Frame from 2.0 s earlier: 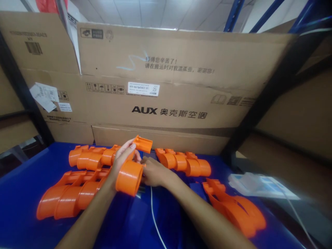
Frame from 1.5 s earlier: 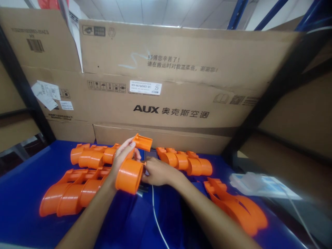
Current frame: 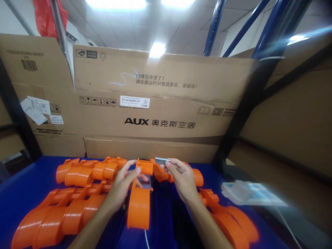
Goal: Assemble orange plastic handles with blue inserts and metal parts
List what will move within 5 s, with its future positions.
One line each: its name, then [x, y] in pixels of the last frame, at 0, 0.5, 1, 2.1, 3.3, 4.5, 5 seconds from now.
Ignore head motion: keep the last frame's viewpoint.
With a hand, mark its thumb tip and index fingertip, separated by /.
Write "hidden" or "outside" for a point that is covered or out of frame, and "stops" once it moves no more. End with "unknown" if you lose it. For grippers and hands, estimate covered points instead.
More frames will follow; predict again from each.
orange plastic handle: [140, 197] [140, 196] [140, 198] [139, 192] [138, 193] [141, 199] [142, 205]
metal blade strip: [162, 161] [159, 163] [155, 163] [153, 160] [144, 159] [144, 162] [142, 166]
left hand: [140, 167]/[140, 161] [139, 166]/[139, 161] [141, 169]/[141, 164] [139, 167]/[138, 159] [139, 167]/[138, 158] [143, 173]/[143, 162] [141, 179]/[139, 164]
right hand: [167, 162]/[165, 162] [163, 164]/[162, 165] [159, 167]/[155, 166] [164, 168]/[160, 161] [164, 189]/[165, 186] [154, 175]/[150, 164] [154, 175]/[147, 164]

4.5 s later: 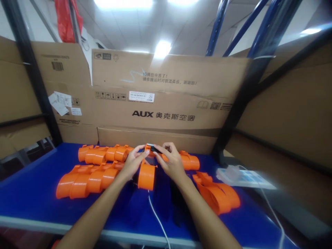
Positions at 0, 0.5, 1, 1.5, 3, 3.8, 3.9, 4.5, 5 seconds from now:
orange plastic handle: [147, 171] [148, 175] [149, 179] [140, 180] [138, 176] [145, 181] [144, 181] [145, 179] [146, 178]
metal blade strip: [150, 145] [148, 147] [146, 150] [145, 151] [141, 146] [144, 151] stops
black plastic piece: [155, 149] [151, 149] [148, 153] [145, 155] [140, 151] [144, 155] [144, 155] stops
small blue insert: hidden hidden hidden hidden [159, 152] [156, 153] [155, 153] [149, 152] [150, 152]
left hand: [149, 151]/[149, 146] [147, 156]/[146, 147] [147, 159]/[144, 148] [141, 159]/[140, 150] [137, 153]/[138, 146] [147, 158]/[146, 152] [148, 159]/[145, 152] [145, 157]/[143, 152] [145, 156]/[144, 152]
right hand: [157, 153]/[154, 145] [157, 152]/[153, 143] [155, 160]/[150, 149] [172, 152]/[168, 149] [161, 153]/[162, 148] [155, 156]/[158, 151] [155, 156]/[156, 152] [153, 160]/[150, 152] [154, 161]/[150, 154]

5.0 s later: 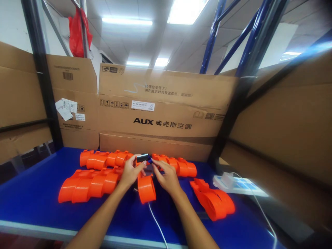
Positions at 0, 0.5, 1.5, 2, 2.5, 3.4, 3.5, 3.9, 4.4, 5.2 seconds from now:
orange plastic handle: [146, 183] [149, 181] [156, 183] [153, 180] [146, 175] [150, 182] [148, 180] [150, 174] [151, 170] [146, 161]
small blue insert: [150, 158] [150, 158] [154, 161] [153, 160] [143, 155] [144, 160] [142, 158] [142, 156] [141, 156] hidden
left hand: [146, 161]/[144, 157] [148, 159]/[147, 154] [153, 173]/[153, 156] [156, 166]/[155, 156] [143, 156]/[144, 152] [143, 161]/[145, 155] [142, 159]/[144, 154] [141, 157]/[141, 152] [142, 158]/[139, 151] [142, 165]/[141, 148]
right hand: [154, 166]/[150, 159] [155, 166]/[150, 158] [160, 164]/[157, 155] [158, 163]/[159, 155] [162, 165]/[165, 168] [158, 156]/[158, 152] [157, 156]/[154, 154] [155, 161]/[151, 151] [156, 163]/[153, 153] [152, 171]/[154, 153]

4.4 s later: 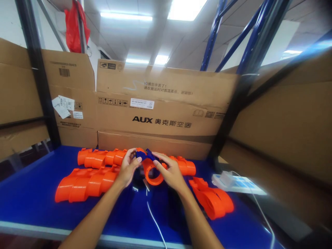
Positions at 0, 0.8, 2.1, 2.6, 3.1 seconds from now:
orange plastic handle: [150, 169] [145, 159] [152, 153] [138, 152] [138, 151]
blue plastic cover: [152, 156] [154, 163] [160, 138] [145, 145] [141, 146]
left hand: [141, 157]/[138, 150] [140, 164]/[140, 147] [149, 163]/[146, 143] [141, 148]/[140, 146] [141, 149]/[135, 147]
right hand: [155, 161]/[152, 152] [151, 170]/[153, 151] [164, 149]/[158, 142] [167, 145]/[157, 146] [172, 147]/[161, 151]

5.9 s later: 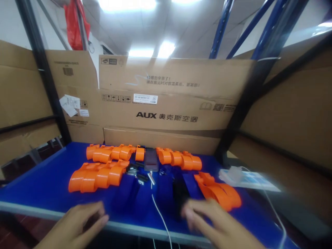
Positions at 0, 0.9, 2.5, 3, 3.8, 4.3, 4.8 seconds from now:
orange plastic handle: [164, 156] [163, 156] [139, 164] [142, 172] [148, 177] stops
metal blade strip: hidden hidden hidden [160, 152] [160, 151] [158, 150] [153, 150]
left hand: [103, 222]/[102, 227] [147, 160]/[146, 163] [139, 147]/[143, 152] [145, 152]/[146, 154] [147, 155]/[145, 150] stops
right hand: [189, 216]/[191, 229] [169, 160]/[171, 148] [154, 174]/[155, 175] [163, 151]/[160, 146] [163, 152]/[162, 149] [164, 151]/[165, 146] [160, 154]/[157, 152]

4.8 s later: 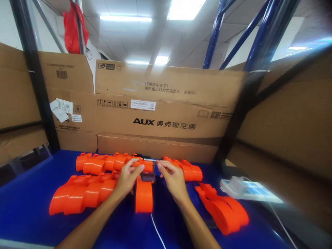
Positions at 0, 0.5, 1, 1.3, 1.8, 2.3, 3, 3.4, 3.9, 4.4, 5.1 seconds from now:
orange plastic handle: [145, 189] [133, 177] [134, 179] [136, 180] [138, 186] [145, 190] [141, 191] stops
metal blade strip: [151, 160] [138, 154] [139, 154] [140, 155] [144, 156] [146, 158] [145, 160] stops
black plastic piece: hidden hidden hidden hidden [147, 174] [148, 162] [145, 163] stops
left hand: [144, 165]/[142, 160] [134, 156]/[135, 156] [135, 157]/[135, 156] [136, 158]/[136, 157] [139, 160]/[139, 154] [146, 166]/[144, 158] [146, 168]/[144, 160] [146, 168]/[143, 160] [147, 168]/[144, 162] stops
right hand: [158, 164]/[155, 161] [151, 175]/[148, 171] [145, 193]/[142, 185] [144, 197]/[140, 184] [149, 180]/[147, 175] [154, 166]/[150, 160] [162, 170]/[161, 167] [161, 175]/[161, 172] [158, 164]/[157, 160] [152, 170]/[153, 166] [153, 173]/[153, 176]

